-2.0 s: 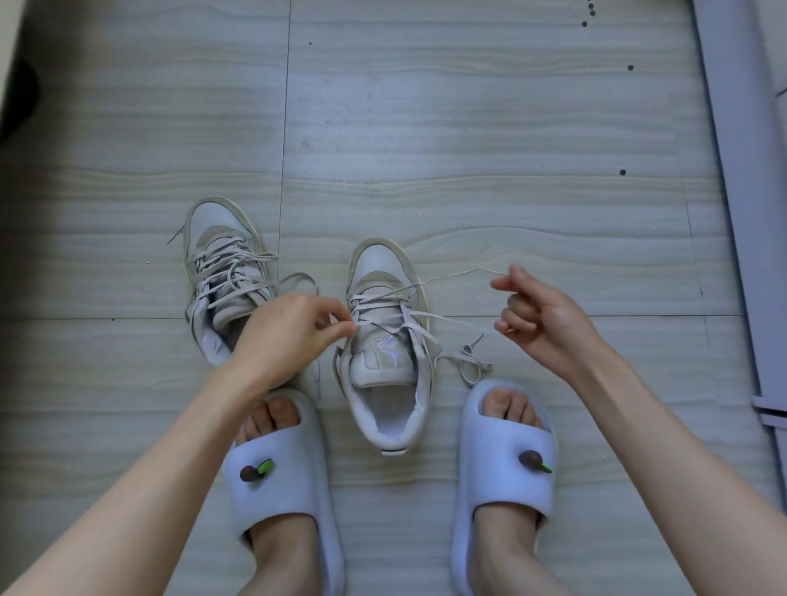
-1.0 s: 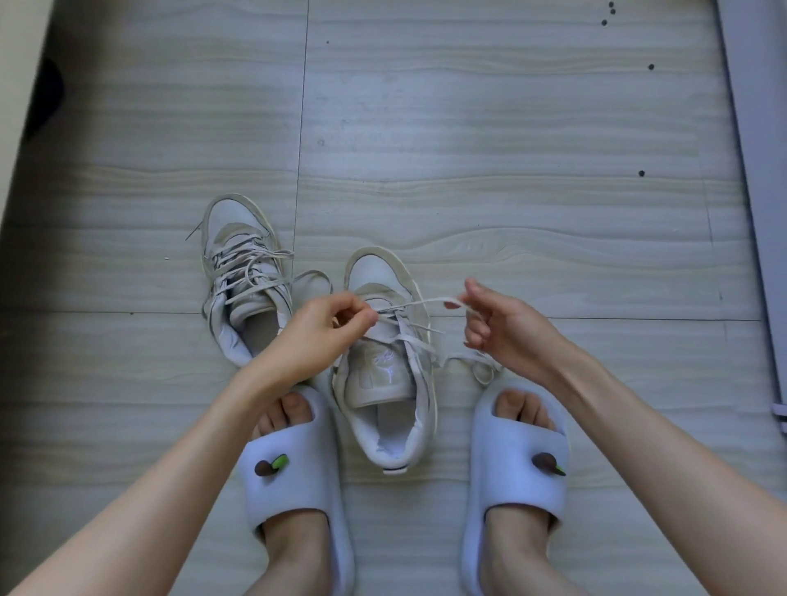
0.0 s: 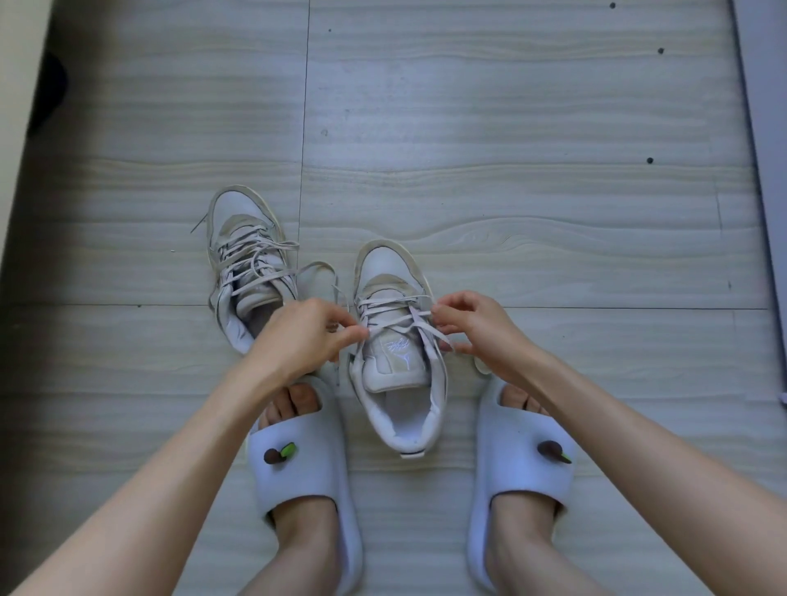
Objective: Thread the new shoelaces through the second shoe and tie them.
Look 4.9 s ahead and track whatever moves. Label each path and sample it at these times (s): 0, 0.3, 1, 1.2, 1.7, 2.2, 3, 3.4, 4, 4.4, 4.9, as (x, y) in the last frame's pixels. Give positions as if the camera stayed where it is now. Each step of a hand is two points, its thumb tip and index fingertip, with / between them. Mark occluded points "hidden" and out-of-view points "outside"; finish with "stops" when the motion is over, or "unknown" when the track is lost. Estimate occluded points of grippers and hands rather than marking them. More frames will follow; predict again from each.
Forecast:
white and grey sneaker: (397, 347) (397, 347) (415, 337) (420, 339) (419, 339) (419, 339) (419, 339) (419, 339) (419, 339) (414, 340) (410, 339)
white shoelace: (400, 316) (394, 316) (412, 307) (415, 308) (400, 290) (423, 275) (452, 269) (456, 271) (439, 290) (417, 294) (405, 297)
left hand: (371, 325)/(362, 336) (353, 321)/(349, 338) (322, 305)/(329, 300) (330, 295)/(336, 306) (391, 277)/(369, 284) (378, 277)/(374, 266) (343, 288)/(342, 291) (337, 296)/(340, 298) (379, 288)/(376, 289) (392, 301)/(380, 305) (392, 298)/(395, 314)
right hand: (429, 309)/(431, 310) (417, 324)/(432, 330) (472, 315)/(484, 317) (485, 317)/(495, 323) (409, 307)/(402, 284) (469, 218)/(452, 212) (560, 217)/(564, 194) (610, 194)/(570, 199) (504, 248)/(527, 230) (414, 320)/(409, 318) (395, 313)/(390, 307)

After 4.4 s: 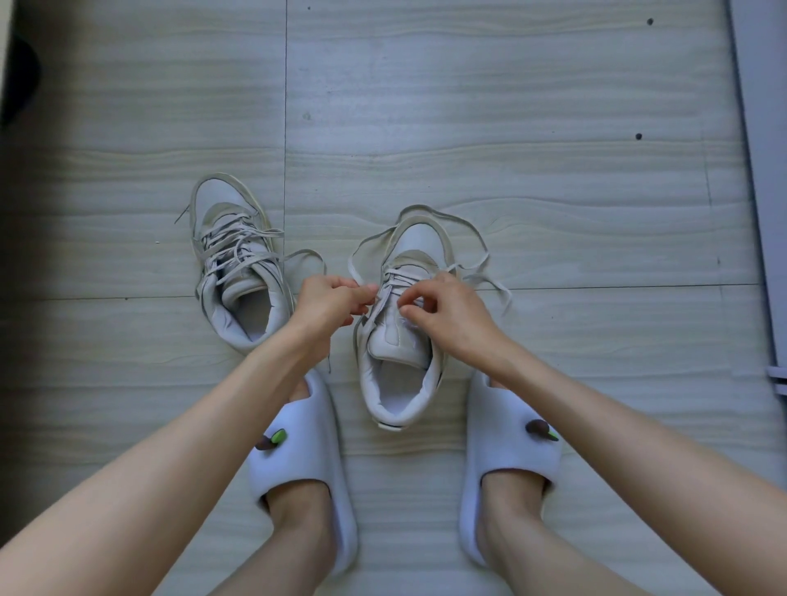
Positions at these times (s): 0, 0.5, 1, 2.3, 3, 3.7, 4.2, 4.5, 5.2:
white and grey sneaker: (400, 324) (396, 323) (399, 325) (410, 301) (406, 316) (405, 304) (407, 304) (411, 301) (414, 308)
white shoelace: (403, 278) (391, 281) (375, 271) (411, 263) (409, 279) (427, 279) (430, 275) (440, 265) (419, 282)
left hand: (378, 286)/(366, 290) (378, 283)/(382, 299) (376, 207)/(381, 203) (307, 256)/(304, 286) (352, 276)/(344, 294) (367, 263)/(371, 273) (380, 268)/(378, 265) (392, 296)/(380, 282) (382, 296)/(382, 297)
right hand: (401, 304)/(396, 302) (381, 298)/(377, 292) (393, 297)/(392, 303) (497, 222)/(499, 226) (468, 227)/(475, 254) (498, 250)/(522, 267) (487, 268)/(492, 278) (533, 229)/(542, 246) (426, 296)/(446, 308)

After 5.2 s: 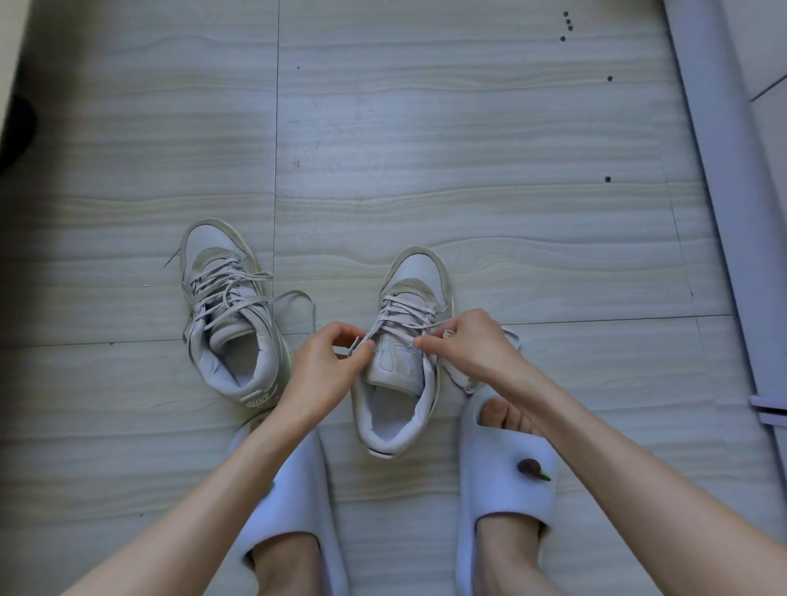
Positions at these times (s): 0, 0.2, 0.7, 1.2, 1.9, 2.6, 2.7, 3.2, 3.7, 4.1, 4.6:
white and grey sneaker: (401, 350) (399, 354) (384, 353) (378, 351) (386, 357) stops
white shoelace: (406, 322) (404, 325) (397, 333) (394, 323) (439, 303) (422, 301) (421, 299) (410, 299) (418, 309) (411, 308) (405, 309)
left hand: (370, 337)/(370, 338) (371, 344)/(368, 345) (353, 339)/(354, 341) (350, 345)/(349, 334) (430, 302)/(448, 297) (359, 282)/(362, 282) (352, 280)/(354, 281) (318, 281)/(325, 280) (332, 293)/(329, 284) (305, 295)/(308, 274) (367, 304)/(360, 268)
right hand: (413, 335)/(433, 346) (418, 350)/(418, 360) (419, 365)/(414, 370) (429, 317)/(431, 314) (463, 312)/(457, 310) (518, 302)/(513, 310) (517, 305)/(506, 306) (533, 315)/(528, 317) (554, 324)/(539, 330) (546, 328)/(533, 338) (434, 333)/(438, 326)

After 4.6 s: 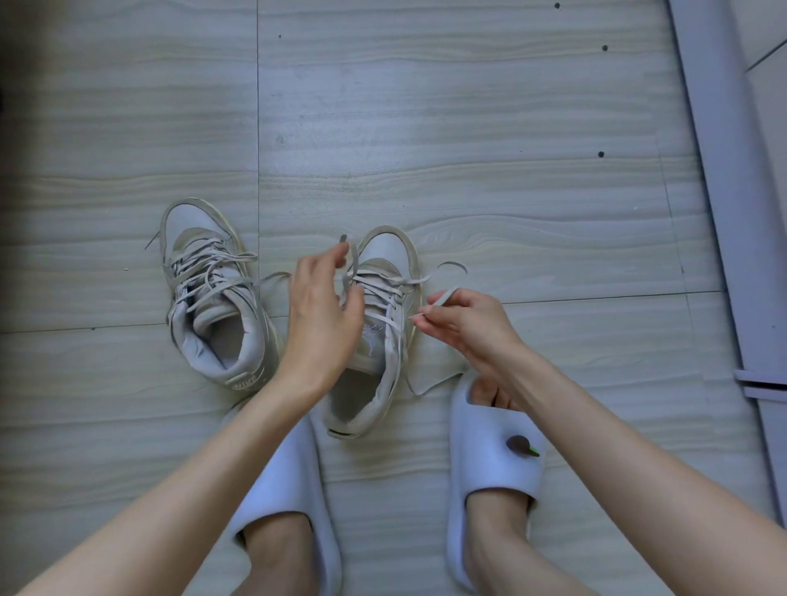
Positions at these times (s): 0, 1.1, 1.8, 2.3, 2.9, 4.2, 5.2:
white and grey sneaker: (376, 331) (377, 333) (358, 328) (358, 328) (358, 328) (363, 329) (369, 334)
white shoelace: (393, 289) (389, 280) (399, 296) (373, 305) (377, 304) (373, 313) (345, 273)
left hand: (354, 283)/(346, 246) (379, 312)/(380, 311) (302, 270)/(307, 279) (292, 305)/(282, 317) (329, 321)/(320, 305) (313, 307)/(313, 314) (316, 285)/(316, 268)
right hand: (424, 312)/(427, 305) (392, 314)/(391, 309) (485, 272)/(493, 265) (443, 303)/(443, 312) (422, 281)/(422, 282) (433, 303)/(446, 310) (365, 250)/(346, 244)

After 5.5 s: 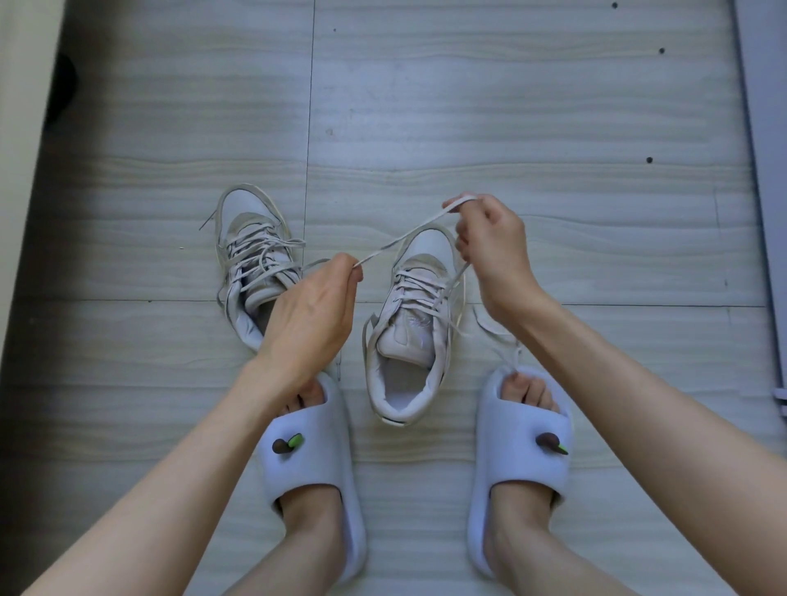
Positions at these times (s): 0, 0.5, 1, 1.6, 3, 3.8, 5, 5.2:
white shoelace: (416, 258) (432, 262) (439, 270) (430, 288) (387, 291) (420, 297) stops
left hand: (355, 269)/(350, 272) (362, 270)/(365, 267) (349, 296)/(350, 292) (352, 284)/(357, 280) (369, 236)/(367, 249) (363, 282)/(345, 320) (393, 299)/(381, 285) (382, 298)/(369, 286)
right hand: (460, 200)/(442, 208) (484, 194)/(484, 207) (534, 226)/(538, 202) (511, 229)/(512, 222) (417, 305)/(412, 311) (482, 257)/(489, 257) (462, 315)/(472, 321) (487, 304)/(493, 334)

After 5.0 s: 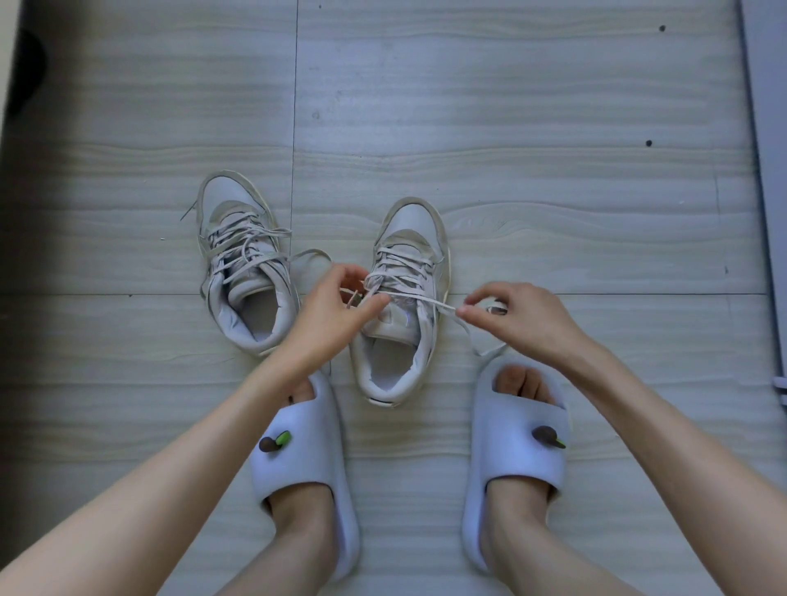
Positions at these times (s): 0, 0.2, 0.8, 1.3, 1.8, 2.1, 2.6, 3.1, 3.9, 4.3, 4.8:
white shoelace: (412, 289) (415, 292) (416, 292) (407, 287) (404, 285) (411, 282) (442, 274) (421, 248) (403, 258) (411, 265) (409, 264)
left hand: (384, 290)/(371, 275) (372, 289)/(358, 277) (367, 281)/(371, 277) (369, 285)/(375, 277) (368, 291)/(372, 277) (371, 297)/(370, 278) (439, 283)/(458, 286) (394, 233)/(354, 192) (287, 201)/(299, 196) (381, 265)/(386, 248) (402, 281)/(406, 279)
right hand: (455, 306)/(466, 311) (481, 294)/(488, 325) (474, 338)/(507, 344) (428, 379)/(433, 386) (425, 301)/(433, 300) (440, 289)/(442, 295) (482, 276)/(473, 290) (473, 298)/(466, 310) (490, 302)/(490, 323) (448, 292)/(459, 291) (426, 294)/(429, 305)

